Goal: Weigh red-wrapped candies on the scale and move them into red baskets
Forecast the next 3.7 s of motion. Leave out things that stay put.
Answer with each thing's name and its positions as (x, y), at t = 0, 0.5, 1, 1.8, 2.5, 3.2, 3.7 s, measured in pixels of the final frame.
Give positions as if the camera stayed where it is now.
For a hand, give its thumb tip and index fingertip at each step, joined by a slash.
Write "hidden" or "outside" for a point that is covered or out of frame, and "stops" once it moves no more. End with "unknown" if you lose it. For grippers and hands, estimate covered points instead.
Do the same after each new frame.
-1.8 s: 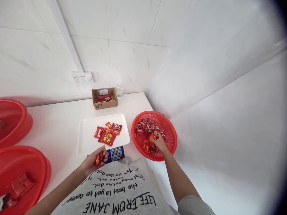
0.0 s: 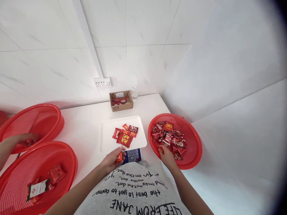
small orange-red candy packet: (120, 157) (122, 150) (118, 143) (116, 131) (115, 133) (122, 128) hidden
left hand: (123, 146)/(124, 149) (123, 149)/(123, 142) (118, 140)/(117, 139) (123, 130)/(119, 129) (118, 136)/(117, 130) (126, 128)/(124, 130) (131, 133)/(131, 133)

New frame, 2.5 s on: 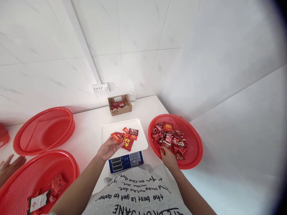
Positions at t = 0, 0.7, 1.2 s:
small orange-red candy packet: (116, 137) (122, 132) hidden
left hand: (118, 140)/(117, 134) (126, 131)/(124, 133) (132, 136)/(131, 136)

